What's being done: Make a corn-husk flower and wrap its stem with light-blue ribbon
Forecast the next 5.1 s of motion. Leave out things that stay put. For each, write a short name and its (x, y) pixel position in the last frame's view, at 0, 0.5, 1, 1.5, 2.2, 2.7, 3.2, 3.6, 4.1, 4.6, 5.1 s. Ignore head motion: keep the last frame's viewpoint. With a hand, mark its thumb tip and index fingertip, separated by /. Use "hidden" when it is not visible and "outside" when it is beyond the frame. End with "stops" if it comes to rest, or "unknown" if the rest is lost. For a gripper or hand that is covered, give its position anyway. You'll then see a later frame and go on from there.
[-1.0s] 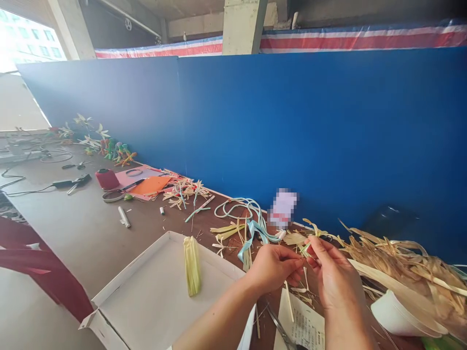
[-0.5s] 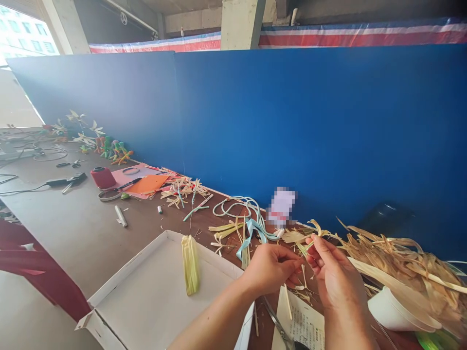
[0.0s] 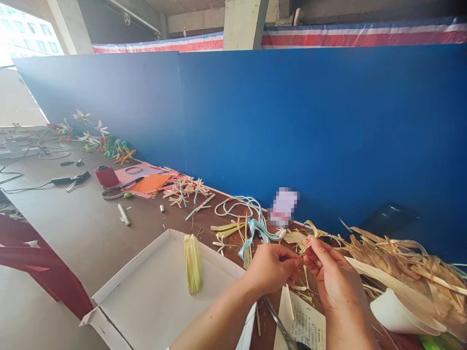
corn-husk flower: (306, 246) (303, 243) (305, 228) (307, 227) (316, 226) (312, 225) stops
left hand: (302, 262)/(303, 269) (299, 259)/(302, 267) (299, 245)/(301, 250) (305, 243)/(302, 248) (308, 243)/(305, 246) (302, 241)/(306, 244) (300, 240)/(304, 243) (302, 240)/(306, 244) (305, 241)/(306, 245) (301, 241)/(304, 245) (300, 239)/(303, 245)
right hand: (310, 238)/(311, 237) (306, 240)/(308, 238) (304, 228)/(306, 227) (306, 228)/(309, 227) (316, 225)/(317, 225) (312, 224)/(313, 224) stops

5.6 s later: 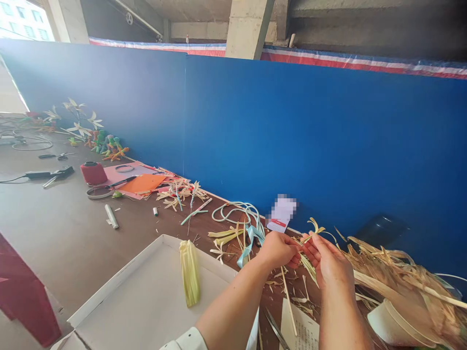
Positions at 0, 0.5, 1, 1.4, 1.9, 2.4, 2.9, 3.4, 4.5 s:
left hand: (299, 249)/(304, 253) (300, 248)/(304, 254) (300, 247)/(303, 251) (301, 248)/(302, 252) (300, 246)/(302, 252) (286, 231)/(287, 229) (275, 225)/(273, 219) (309, 240)/(300, 241) (308, 244)/(296, 240)
right hand: (311, 233)/(312, 232) (313, 232)/(314, 231) (313, 232)/(315, 232) (310, 233)/(315, 232) (308, 234)/(312, 233) (309, 232)/(312, 234) (307, 232)/(310, 233) (300, 235)/(304, 234) (301, 239)/(301, 237)

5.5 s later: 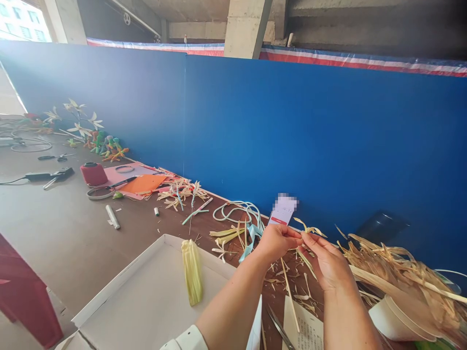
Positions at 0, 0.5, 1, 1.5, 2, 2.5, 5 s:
corn-husk flower: (305, 231) (303, 229) (304, 229) (295, 222) (271, 203) (269, 202) (283, 208)
light-blue ribbon: (252, 236) (252, 236) (252, 236) (252, 236) (267, 253) (295, 228) (304, 246)
left hand: (304, 242)/(301, 239) (301, 236)/(299, 236) (302, 238)/(301, 236) (293, 229)/(293, 229) (272, 211)/(272, 213) (271, 211)/(270, 212) (283, 218)/(283, 219)
right hand: (303, 233)/(304, 233) (304, 231)/(301, 229) (303, 233)/(304, 231) (302, 234)/(302, 228) (275, 262)/(267, 256) (303, 220)/(303, 221) (311, 243)/(312, 241)

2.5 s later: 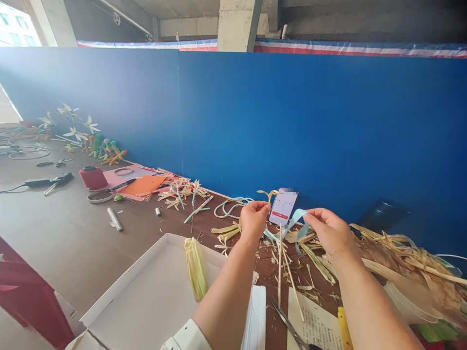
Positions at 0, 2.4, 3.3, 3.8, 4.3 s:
corn-husk flower: (269, 196) (284, 201) (297, 212) (295, 209) (305, 216)
light-blue ribbon: (296, 220) (306, 237) (307, 247) (312, 253) (316, 254)
left hand: (271, 204)/(271, 206) (284, 211)/(284, 212) (297, 222)/(293, 225) (298, 217)/(292, 221) (307, 224)/(300, 226)
right hand: (304, 212)/(304, 214) (312, 234)/(313, 232) (304, 228)/(302, 223) (307, 225)/(304, 224) (312, 224)/(307, 224)

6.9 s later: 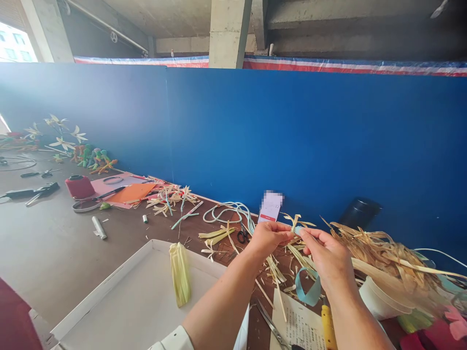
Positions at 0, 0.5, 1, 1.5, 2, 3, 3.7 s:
light-blue ribbon: (309, 280) (308, 279) (307, 271) (310, 275) (311, 274) stops
left hand: (300, 233)/(294, 231) (299, 232)/(292, 232) (293, 232)/(290, 229) (290, 230)/(287, 224) (296, 233)/(292, 226) stops

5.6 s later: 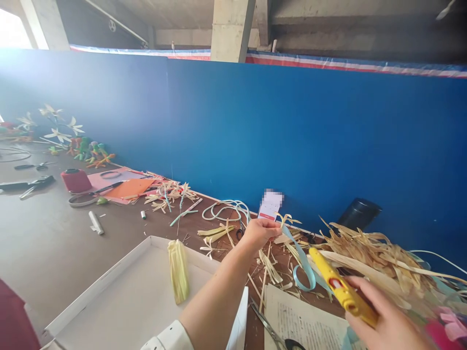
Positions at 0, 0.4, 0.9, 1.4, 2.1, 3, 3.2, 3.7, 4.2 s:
corn-husk flower: (285, 221) (276, 215) stops
light-blue ribbon: (304, 262) (299, 259) (293, 255) (293, 258) stops
yellow hot glue gun: (343, 289) (309, 234) (302, 243) stops
left hand: (285, 230)/(282, 230) (277, 224)/(274, 225) stops
right hand: (343, 291)/(338, 274) (300, 241)/(305, 244) (289, 250)/(298, 255) (290, 253)/(296, 256) (294, 255)/(292, 252) (291, 258)/(292, 259) (294, 259)/(291, 255) (300, 259)/(291, 252) (305, 262)/(290, 253)

